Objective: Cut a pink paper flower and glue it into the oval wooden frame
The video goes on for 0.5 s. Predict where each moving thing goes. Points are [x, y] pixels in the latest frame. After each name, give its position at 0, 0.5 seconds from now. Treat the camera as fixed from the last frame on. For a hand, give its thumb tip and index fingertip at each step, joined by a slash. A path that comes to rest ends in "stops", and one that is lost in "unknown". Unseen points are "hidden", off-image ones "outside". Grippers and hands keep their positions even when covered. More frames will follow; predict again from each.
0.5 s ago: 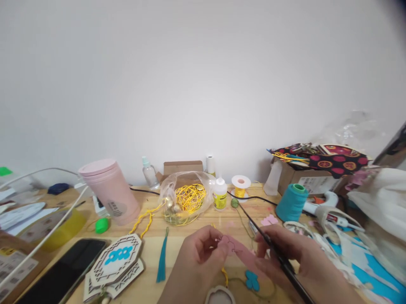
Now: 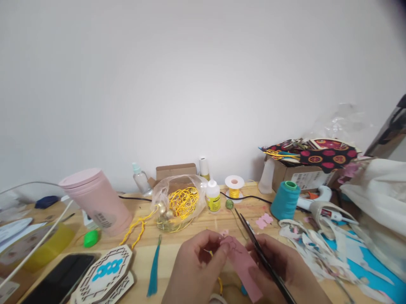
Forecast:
pink paper strip with flower outline: [243, 265] [244, 274]
left hand: [230, 241]/[232, 247] [232, 248]/[227, 256]
right hand: [249, 271]/[244, 256] [255, 286]/[247, 272]

